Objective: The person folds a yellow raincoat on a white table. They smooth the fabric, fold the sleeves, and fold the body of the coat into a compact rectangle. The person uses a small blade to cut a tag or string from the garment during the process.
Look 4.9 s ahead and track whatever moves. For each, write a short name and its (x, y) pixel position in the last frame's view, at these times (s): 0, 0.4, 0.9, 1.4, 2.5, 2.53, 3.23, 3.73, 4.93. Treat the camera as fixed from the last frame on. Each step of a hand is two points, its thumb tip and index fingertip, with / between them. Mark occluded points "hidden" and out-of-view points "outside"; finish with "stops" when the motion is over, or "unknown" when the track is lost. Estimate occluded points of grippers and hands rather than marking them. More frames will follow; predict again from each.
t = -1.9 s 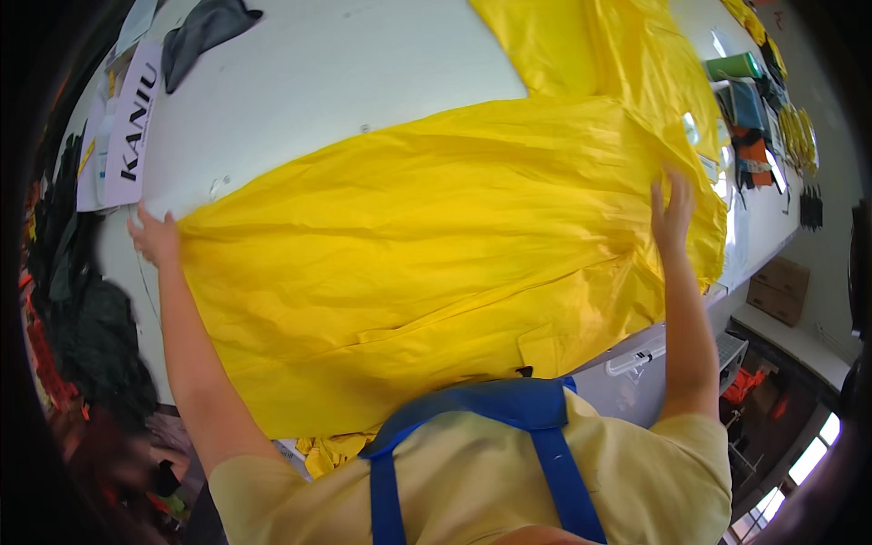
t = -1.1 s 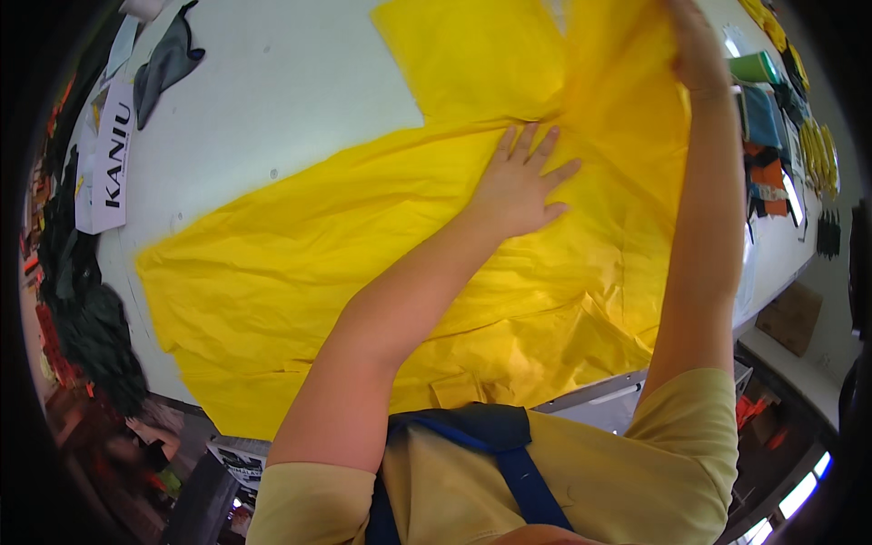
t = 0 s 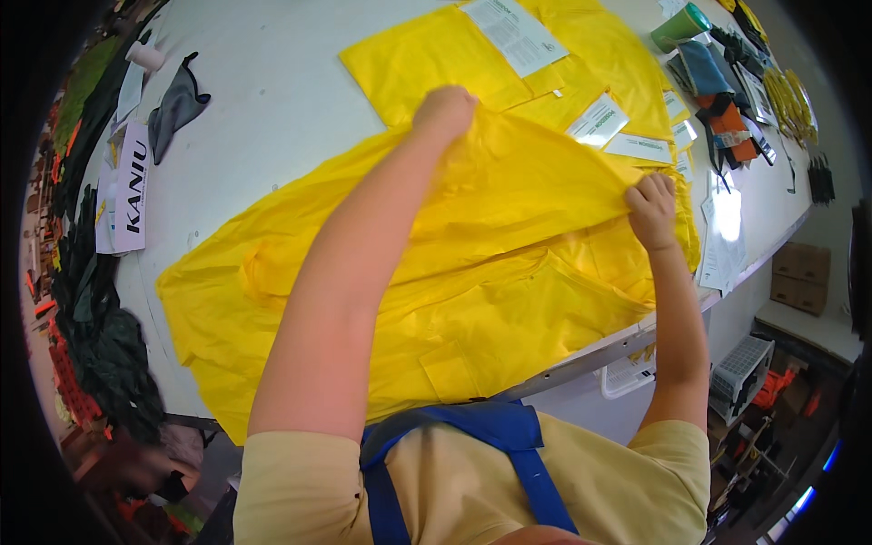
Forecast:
yellow raincoat: (443, 272) (423, 269) (331, 335) (312, 322) (350, 296) (350, 295) (356, 288) (328, 318) (351, 287)
left hand: (477, 102)/(464, 108) (359, 151)/(336, 114) (287, 307)/(262, 285) (351, 337)/(344, 329) (248, 298)/(250, 293) (247, 299)/(248, 292) (245, 234)/(231, 220) (277, 367)/(270, 349) (262, 219)/(248, 197)
right hand: (631, 200)/(629, 199) (593, 214)/(596, 199) (298, 278)/(303, 239) (362, 235)/(372, 226) (484, 98)/(486, 97) (478, 97)/(481, 96) (485, 103)/(480, 90) (473, 293)/(462, 271) (497, 124)/(478, 99)

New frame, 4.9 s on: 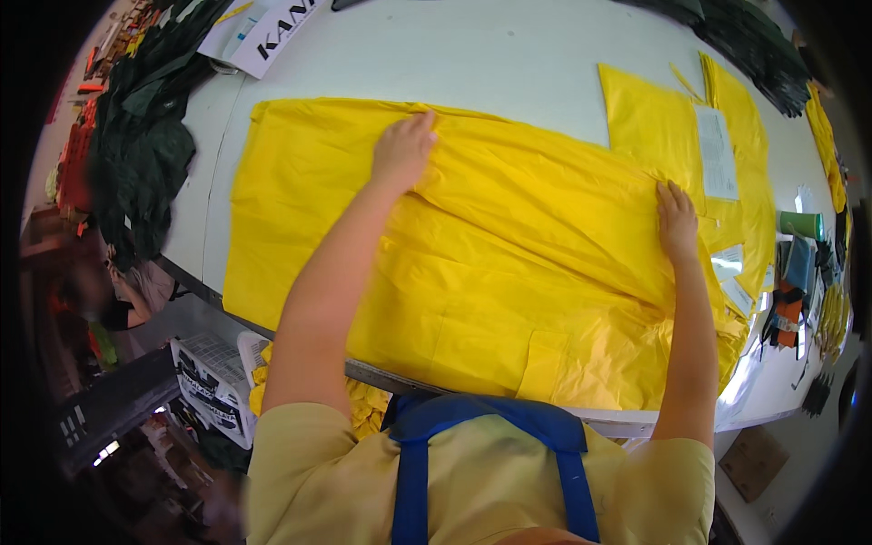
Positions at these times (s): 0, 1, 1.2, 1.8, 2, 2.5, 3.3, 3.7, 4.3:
yellow raincoat: (477, 259) (515, 342) (537, 343) (485, 326) (469, 321) (439, 307) (418, 285) (418, 284) (426, 304)
left hand: (430, 140)/(428, 110) (400, 368)/(399, 340) (423, 354)/(428, 324) (435, 355)/(442, 323) (410, 319)/(410, 285) (280, 231)/(288, 212) (251, 188)/(249, 176) (253, 176)/(254, 172) (264, 289)/(233, 278)
right hand: (664, 209)/(665, 181) (614, 402)/(617, 390) (718, 360)/(728, 339) (711, 342)/(722, 310) (636, 336)/(653, 296) (641, 328)/(648, 295) (656, 320)/(654, 300) (657, 317)/(657, 298) (517, 350)/(535, 317)

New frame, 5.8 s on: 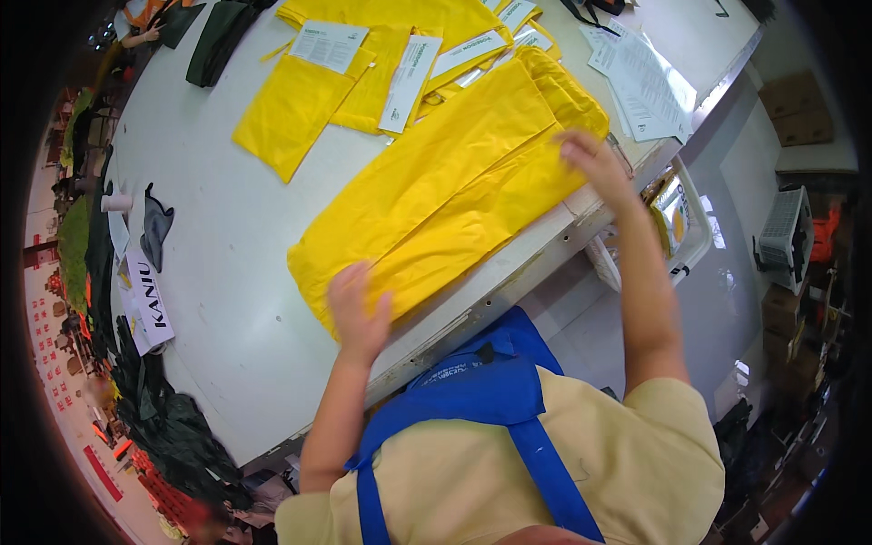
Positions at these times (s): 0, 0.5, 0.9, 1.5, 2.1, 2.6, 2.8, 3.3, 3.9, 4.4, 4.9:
yellow raincoat: (443, 191) (417, 230) (395, 265) (403, 270) (407, 252) (406, 257) (401, 257) (396, 257) (409, 246) (416, 236) (412, 250)
small thread snips: (619, 153) (619, 153) (619, 153) (619, 153) (612, 147) (515, 172) (486, 169) (473, 171) (530, 272) (542, 254) (570, 181)
left hand: (397, 299)/(376, 267) (325, 378)/(300, 362) (322, 399)/(296, 393) (355, 393)/(325, 367) (477, 208)/(471, 182) (459, 191)/(458, 193) (454, 190)/(457, 189) (456, 193)/(460, 189) (463, 211)/(470, 184) (478, 244)/(479, 195) (482, 227)/(482, 192)
right hand: (555, 176)/(547, 162) (511, 173)/(512, 157) (506, 205)/(512, 193) (512, 217)/(510, 211) (611, 153)/(613, 143) (519, 187)/(517, 166) (498, 177)/(488, 157) (488, 169)/(481, 154) (533, 258)/(531, 250) (529, 253)/(531, 237) (561, 188)/(567, 177)

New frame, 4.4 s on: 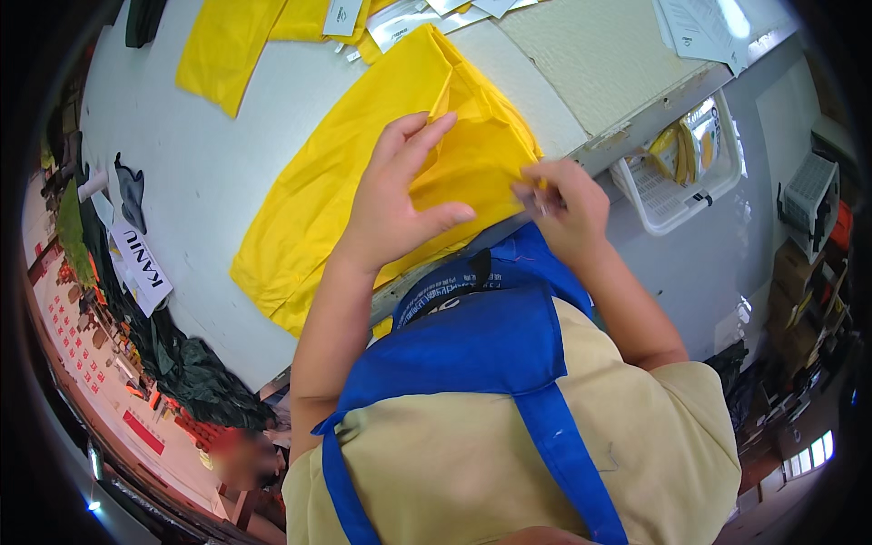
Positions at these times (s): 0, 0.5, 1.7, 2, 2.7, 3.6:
yellow raincoat: (368, 177) (371, 188) (388, 177) (382, 179) (343, 232) (415, 156)
small thread snips: (541, 199) (590, 94) (580, 79) stops
left hand: (452, 184)/(451, 118) (464, 151)/(463, 107) (313, 288)/(283, 274) (321, 279)/(291, 269) (290, 296)/(270, 287) (349, 220)/(315, 201)
right hand: (526, 191)/(528, 174) (577, 101)/(587, 87) (624, 169)/(632, 154) (552, 168)/(561, 125) (330, 238)/(325, 196) (360, 190)/(350, 164)

